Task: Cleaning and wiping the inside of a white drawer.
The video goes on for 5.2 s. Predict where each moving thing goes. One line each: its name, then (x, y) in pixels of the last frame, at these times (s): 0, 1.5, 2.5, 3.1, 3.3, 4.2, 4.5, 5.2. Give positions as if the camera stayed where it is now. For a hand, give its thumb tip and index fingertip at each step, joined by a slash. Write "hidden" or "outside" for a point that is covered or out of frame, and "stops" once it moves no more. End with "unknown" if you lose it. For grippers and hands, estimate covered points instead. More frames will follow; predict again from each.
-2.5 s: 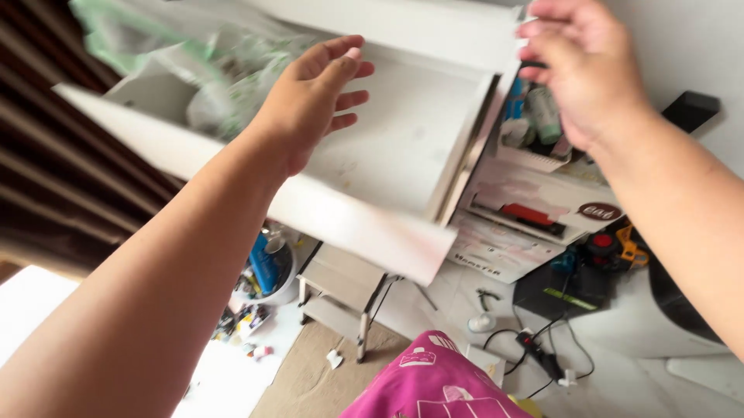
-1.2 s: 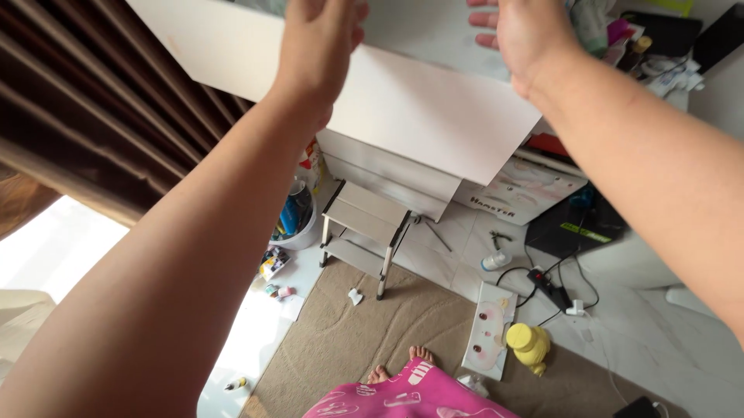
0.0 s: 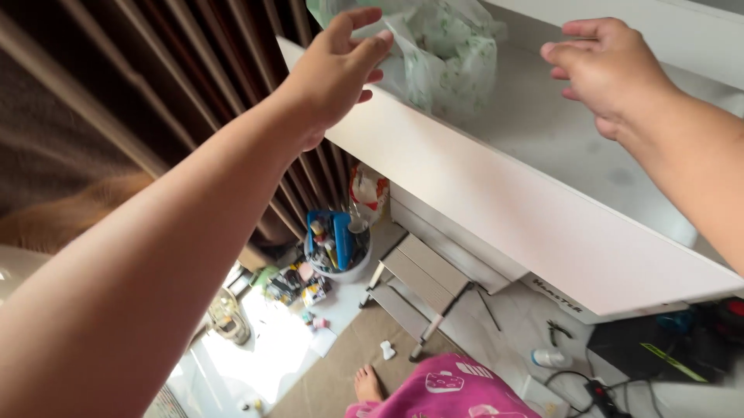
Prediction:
white plastic bag with green bear print: (430, 52) (415, 38) (427, 27) (423, 13) (421, 12) (441, 7) outside outside
left hand: (390, 36)/(378, 10) (400, 15)/(389, 14) (414, 14)/(412, 8) (420, 17)/(406, 40) (419, 17)/(405, 40) (408, 53)/(409, 15) (420, 37)/(394, 2) (498, 61)/(487, 17)
right hand: (547, 53)/(566, 28) (470, 122)/(461, 121) (473, 185)/(476, 185) (446, 19)/(442, 21) (453, 43)/(449, 36) (556, 82)/(539, 78) (599, 98)/(586, 90) (500, 200)/(488, 202)

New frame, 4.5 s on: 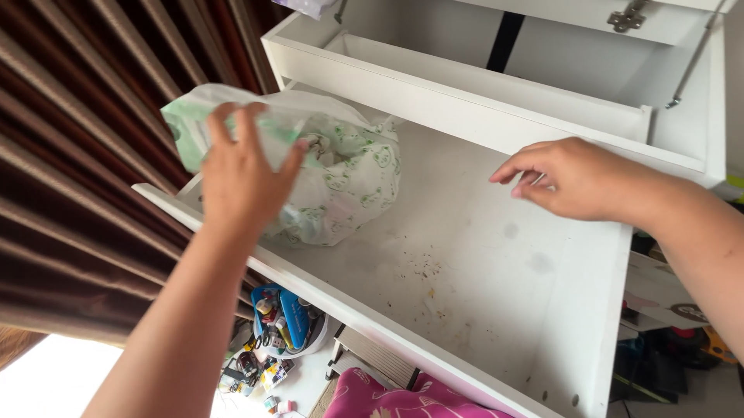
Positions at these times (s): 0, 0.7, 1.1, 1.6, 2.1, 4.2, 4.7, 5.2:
white plastic bag with green bear print: (308, 163) (308, 163) (308, 163) (291, 145) (275, 161) hidden (293, 150) (293, 150)
left hand: (299, 146)/(257, 110) (395, 164)/(373, 117) (358, 173)/(335, 135) (333, 197)/(334, 186) (321, 155)/(316, 156) (376, 259)/(361, 234) (553, 228)/(499, 189) (733, 198)/(625, 128)
right hand: (510, 195)/(496, 180) (431, 299)/(419, 302) (431, 284)/(425, 281) (360, 149)/(352, 151) (336, 150)/(330, 147) unknown

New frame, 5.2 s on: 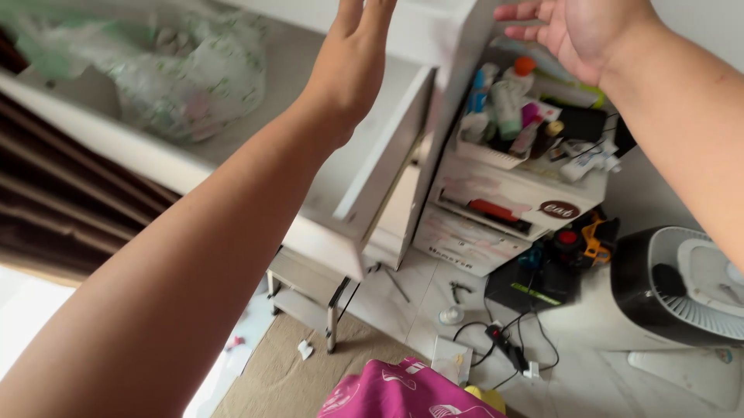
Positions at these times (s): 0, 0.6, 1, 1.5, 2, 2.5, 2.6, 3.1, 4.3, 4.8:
left hand: outside outside outside outside outside outside outside (144, 107)/(89, 41) (71, 62)/(48, 22) (192, 99)/(190, 66)
right hand: outside outside (592, 67)/(583, 65) (504, 136)/(499, 102) (520, 88)/(518, 87) outside outside (262, 3)/outside (172, 22)/outside (311, 131)/(274, 131)

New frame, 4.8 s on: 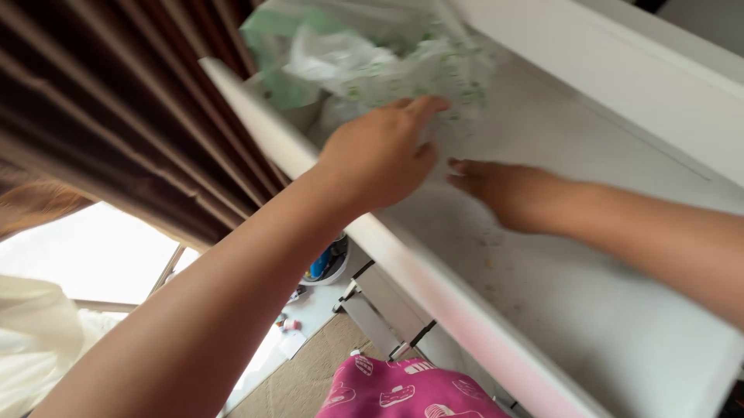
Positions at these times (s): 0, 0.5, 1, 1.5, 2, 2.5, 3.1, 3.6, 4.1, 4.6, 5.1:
white plastic bag with green bear print: (372, 70) (372, 70) (372, 70) (372, 70) (372, 70) (372, 70) (391, 71) (417, 83) (415, 78) (415, 88) (413, 89)
left hand: (431, 148)/(442, 101) (425, 145)/(433, 105) (423, 141)/(433, 100) (424, 142)/(437, 103) (424, 143)/(434, 107) (425, 144)/(439, 103) (359, 62)/(348, 44) (385, 60)/(368, 47) (409, 71)/(388, 60) (442, 111)/(425, 88) (443, 113)/(429, 94)
right hand: (506, 198)/(454, 176) (495, 247)/(454, 225) (456, 248)/(441, 201) (561, 120)/(618, 125) (460, 244)/(439, 200) (440, 195)/(441, 146) (447, 161)/(443, 129) (391, 202)/(377, 160) (461, 246)/(419, 242) (411, 235)/(373, 219) (447, 189)/(413, 177)

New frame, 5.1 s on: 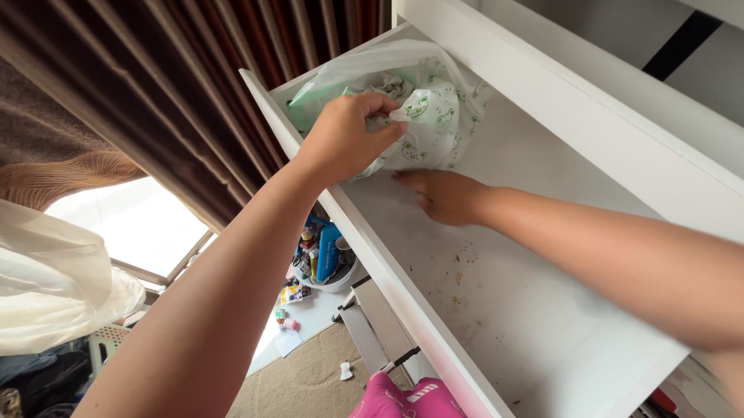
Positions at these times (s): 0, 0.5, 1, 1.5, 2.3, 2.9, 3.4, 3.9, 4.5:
white plastic bag with green bear print: (401, 110) (399, 109) (392, 101) (392, 114) (392, 114) (392, 114) (397, 103) (400, 116) (411, 60)
left hand: (402, 128)/(397, 112) (403, 135)/(400, 113) (418, 162)/(423, 124) (392, 244)/(444, 165) (395, 224)/(444, 191) (401, 200)/(418, 179) (405, 164)/(423, 146) (372, 133)/(417, 41) outside
right hand: (422, 202)/(395, 187) (454, 270)/(410, 263) (513, 258)/(484, 233) (632, 308)/(632, 314) (513, 335)/(517, 342) (433, 302)/(430, 275) (450, 232)/(447, 212) (437, 112)/(449, 86) (453, 35)/(460, 22)

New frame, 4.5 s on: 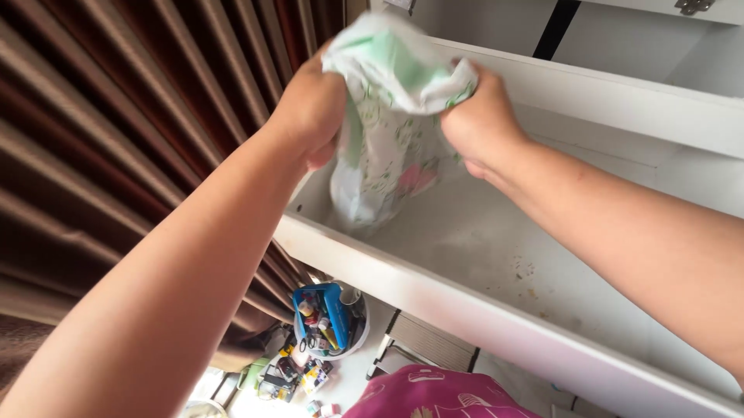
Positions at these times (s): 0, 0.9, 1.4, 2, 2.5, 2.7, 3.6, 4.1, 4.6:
white plastic bag with green bear print: (389, 122) (298, 276) (324, 329) (297, 342) (285, 325) (289, 336) (358, 296) (363, 287) (361, 281)
left hand: (337, 83)/(362, 51) (89, 162)/(128, 180) (272, 333)/(306, 294) (249, 359)/(284, 321) (206, 329)/(231, 292) (225, 325)/(235, 298) (329, 273)/(331, 262) (343, 267)/(343, 259) (337, 261)/(337, 257)
right hand: (427, 90)/(427, 77) (321, 151)/(321, 134) (332, 232)/(319, 235) (303, 247)/(293, 254) (326, 274)/(307, 261) (336, 297)/(334, 276) (390, 286)/(395, 277) (393, 269)/(395, 267) (379, 257)/(382, 255)

